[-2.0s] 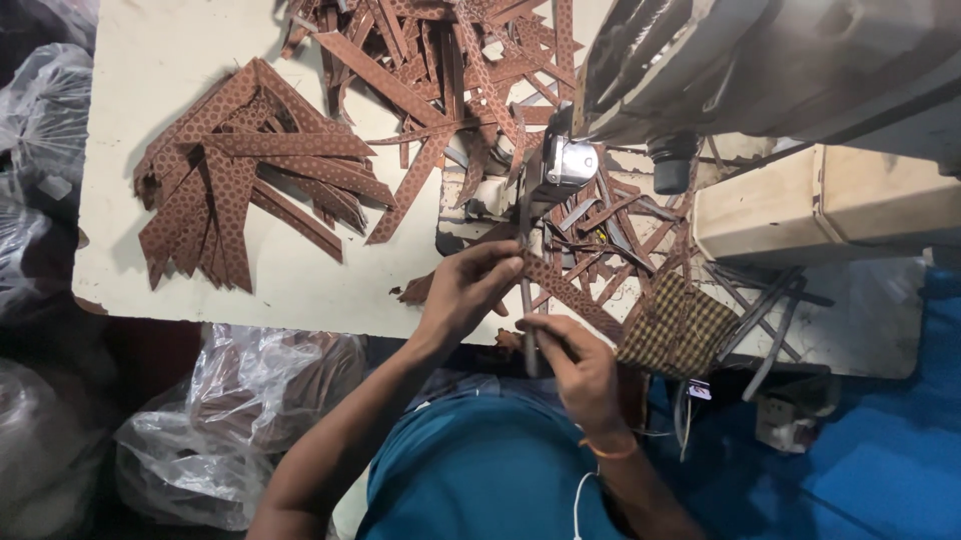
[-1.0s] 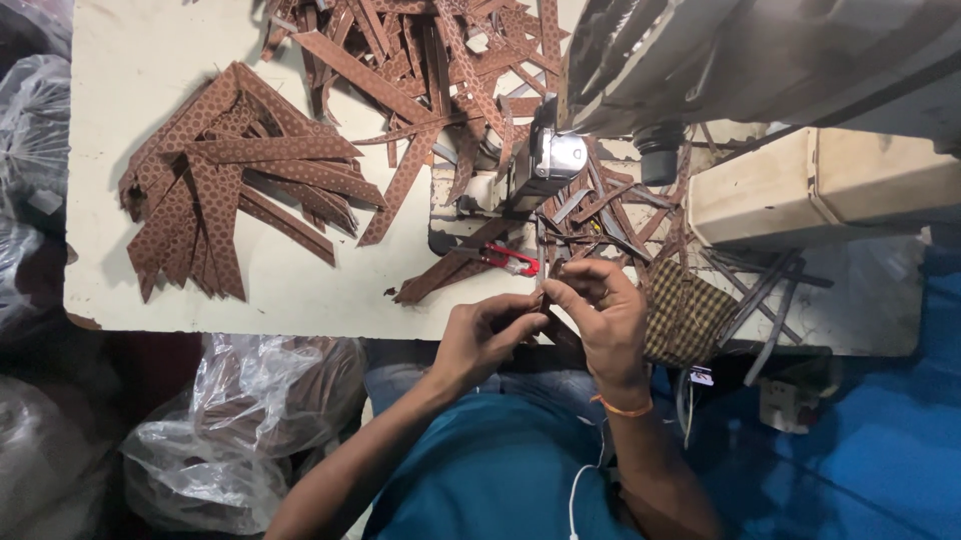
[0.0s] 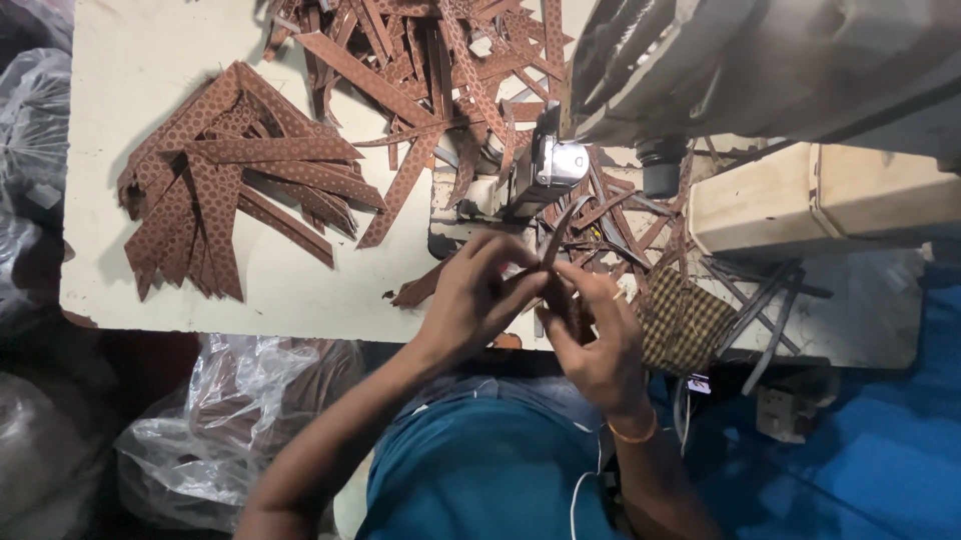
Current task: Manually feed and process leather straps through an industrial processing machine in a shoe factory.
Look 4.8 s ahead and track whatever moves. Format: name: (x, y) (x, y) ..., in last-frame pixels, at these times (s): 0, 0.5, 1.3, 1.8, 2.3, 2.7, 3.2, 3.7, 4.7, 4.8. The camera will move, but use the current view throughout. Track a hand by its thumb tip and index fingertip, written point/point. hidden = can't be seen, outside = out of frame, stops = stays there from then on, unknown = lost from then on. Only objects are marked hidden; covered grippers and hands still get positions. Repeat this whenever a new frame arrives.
brown dotted V-shaped leather strap: (556, 288) (546, 178) (541, 175) (530, 174) (539, 161) (547, 145) (545, 153) stops
brown V-shaped leather strap with trim: (486, 105) (486, 105) hidden hidden hidden hidden (485, 184) (481, 161) (480, 184) (482, 183)
red thread snips: (507, 261) (507, 261) (507, 261) (507, 261) (507, 261) (507, 261) (507, 261) (522, 242) (517, 218) (520, 217)
thin leather trim strip: (553, 252) (528, 208) (522, 211) (530, 198) (537, 194) (538, 196) hidden hidden hidden hidden
left hand: (540, 279)/(526, 262) (539, 172)/(528, 166) (528, 174)/(521, 159) (521, 171)/(526, 151) (537, 167)/(529, 146) (539, 164)/(528, 133) (549, 222)/(544, 212) (500, 194)/(474, 153) (483, 217)/(451, 173) (482, 218)/(452, 174)
right hand: (549, 313)/(565, 263) (543, 199)/(554, 157) (537, 198)/(549, 153) (550, 187)/(548, 169) (555, 201)/(551, 178) (570, 190)/(557, 151) (523, 347)/(516, 330) (525, 256)/(528, 244) (538, 220)/(526, 242) (538, 220)/(526, 240)

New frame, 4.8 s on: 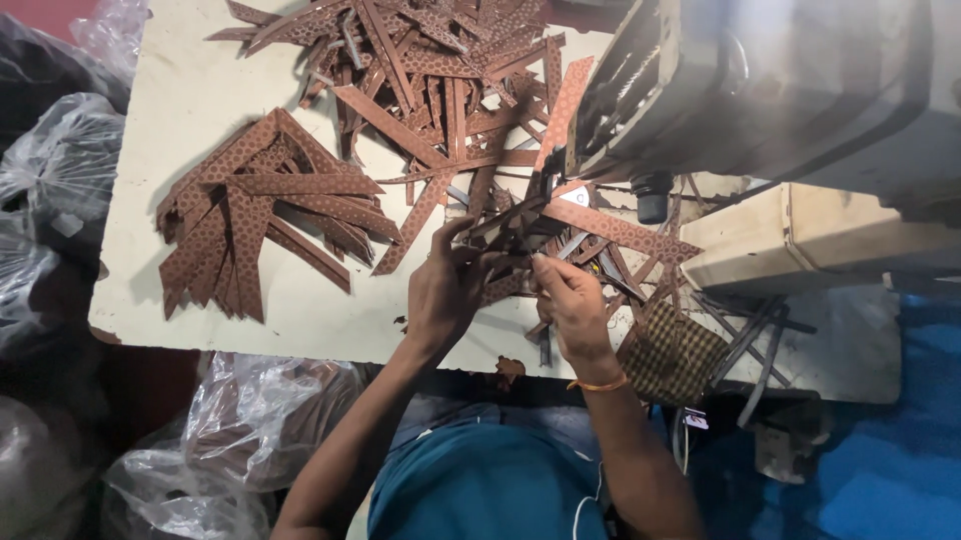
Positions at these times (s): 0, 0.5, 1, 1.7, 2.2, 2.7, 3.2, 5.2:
brown dotted V-shaped leather strap: (554, 202) (554, 202) (554, 202) (554, 202) (552, 198) (532, 187) (534, 160) (500, 174)
brown V-shaped leather strap with trim: (488, 228) (474, 269) (428, 260) (311, 69) (337, 68) stops
red thread snips: (524, 258) (526, 257) (507, 281) (505, 292) (531, 297) stops
left hand: (488, 259)/(463, 219) (463, 280)/(445, 247) (409, 259)/(403, 242) (433, 166)/(434, 162) (528, 228)/(541, 217) (534, 231)/(535, 198) (529, 204)/(536, 182) (523, 280)/(523, 278)
right hand: (539, 262)/(528, 280) (542, 269)/(522, 267) (517, 296)/(503, 292) (494, 302)/(501, 283) (569, 255)/(573, 214) (575, 253)/(565, 198) (765, 204)/(775, 185) unknown

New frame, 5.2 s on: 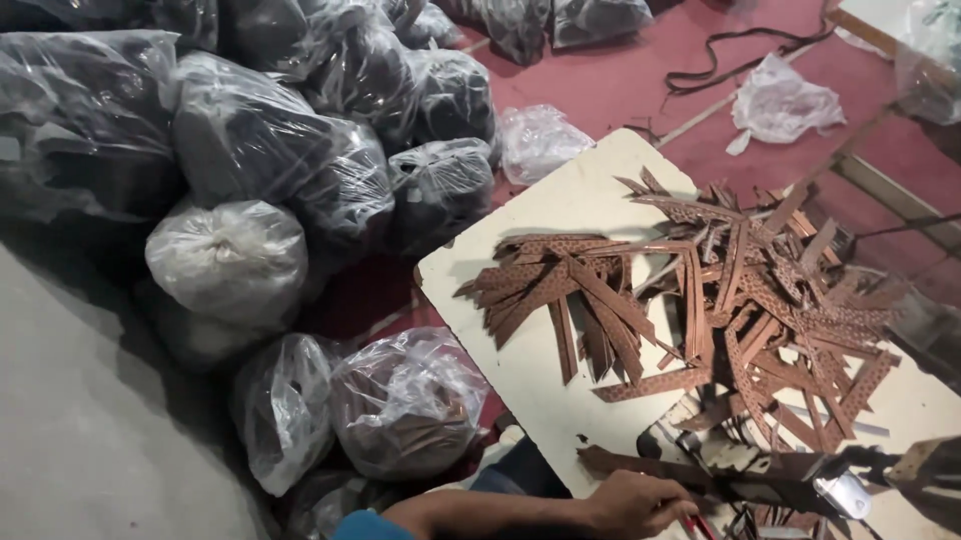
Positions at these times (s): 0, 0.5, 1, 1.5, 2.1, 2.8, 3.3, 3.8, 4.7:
thin grey-backed trim strip: hidden hidden (714, 527) outside outside outside outside outside hidden
left hand: (688, 512)/(686, 510) (712, 514)/(723, 506) (699, 524)/(712, 514) outside outside outside outside (690, 534)/(699, 522) (477, 528)/(483, 509)

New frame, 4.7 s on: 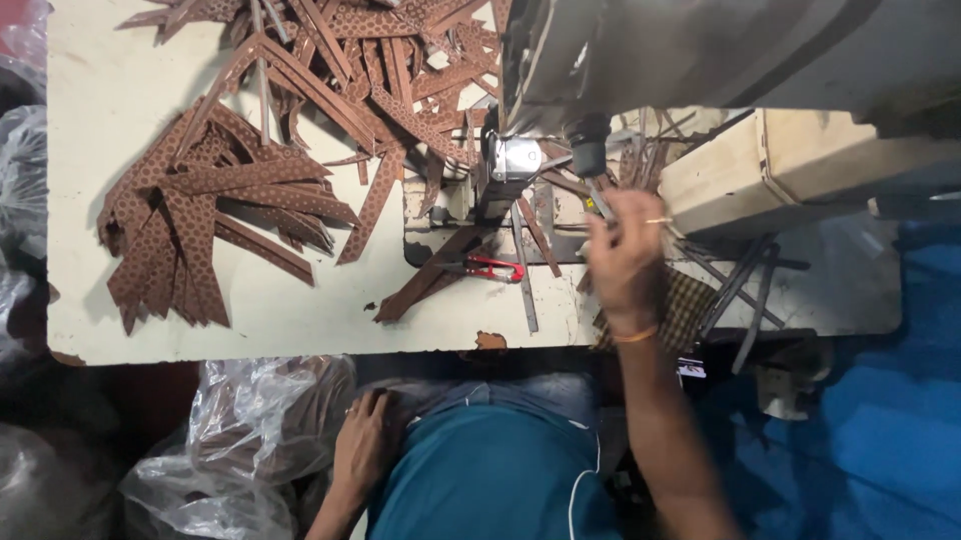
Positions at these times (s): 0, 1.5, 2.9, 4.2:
thin leather trim strip: hidden hidden (675, 196) (505, 276)
bunch of thin brown and grey strips: (623, 177) (591, 205) stops
left hand: (402, 415)/(394, 399) (497, 343)/(513, 344) (491, 365)/(497, 358) (203, 194)/(182, 198)
right hand: (591, 217)/(615, 191) (548, 352)/(539, 345) (660, 222)/(664, 211) (510, 304)/(514, 275)

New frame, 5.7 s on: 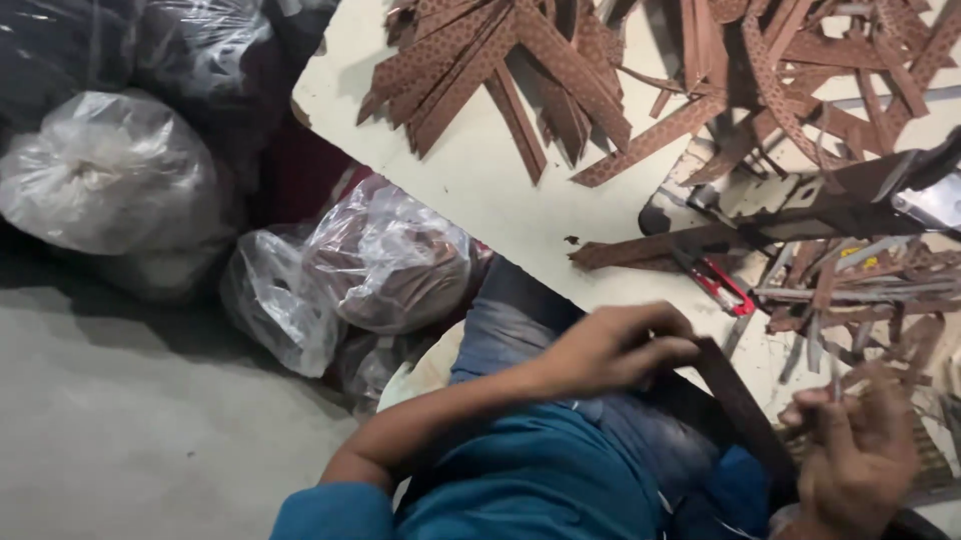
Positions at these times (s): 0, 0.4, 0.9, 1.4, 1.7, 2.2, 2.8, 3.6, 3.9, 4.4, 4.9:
brown dotted V-shaped leather strap: (709, 357) (706, 363) (718, 376) (715, 331) (696, 369) (685, 402) (684, 405) (689, 395) (734, 356) (855, 223) (858, 211)
thin leather trim strip: (835, 387) (706, 342) (721, 338) (697, 332) (710, 340) (711, 366) (708, 372) (707, 351) (737, 323) (803, 229) (807, 235)
left hand: (690, 357)/(692, 346) (688, 353)/(695, 336) (703, 364)/(713, 355) (698, 315)/(706, 311) (679, 355)/(692, 345) (671, 401)/(679, 392) (668, 400)/(669, 381) (672, 382)/(672, 362) (723, 334)/(719, 308) (851, 187)/(837, 172) (849, 178)/(829, 173)
right hand: (799, 397)/(807, 368) (700, 370)/(688, 352) (699, 380)/(695, 359) (677, 407)/(679, 391) (711, 406)/(715, 389) (710, 381)/(708, 366) (714, 376)/(744, 368) (720, 360)/(743, 344) (714, 375)/(761, 332) (848, 224)/(901, 182) (849, 220)/(895, 168)

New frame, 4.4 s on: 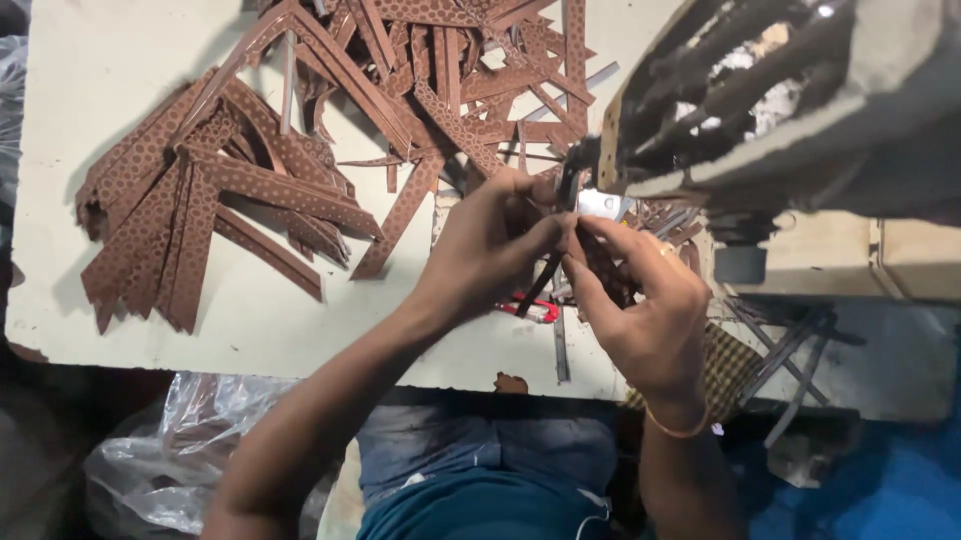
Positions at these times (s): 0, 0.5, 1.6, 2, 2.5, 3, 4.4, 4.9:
brown dotted V-shaped leather strap: (473, 147) (473, 147) (473, 147) (473, 147) (473, 147) (473, 147) (460, 178) (456, 174)
red thread snips: (529, 307) (529, 307) (529, 307) (529, 307) (529, 307) (529, 307) (505, 306) (534, 272)
brown dotted V-shaped leather strap: (583, 247) (578, 239) (572, 231) (571, 231) (566, 215) (573, 196) (569, 207) (569, 207)
thin leather trim strip: (547, 273) (549, 281) (542, 272) (546, 273) (547, 236) (552, 258) hidden hidden
left hand: (564, 222)/(552, 209) (556, 217)/(544, 215) (547, 218)/(539, 209) (545, 220)/(536, 197) (540, 205)/(543, 198) (552, 214)/(544, 173) (493, 213)/(498, 204) (487, 209)/(487, 204)
right hand: (571, 261)/(586, 215) (567, 262)/(575, 207) (571, 258)/(575, 202) (565, 256)/(570, 207) (606, 239)/(608, 218) (596, 243)/(583, 209) (505, 330)/(508, 304) (548, 255)/(521, 269)

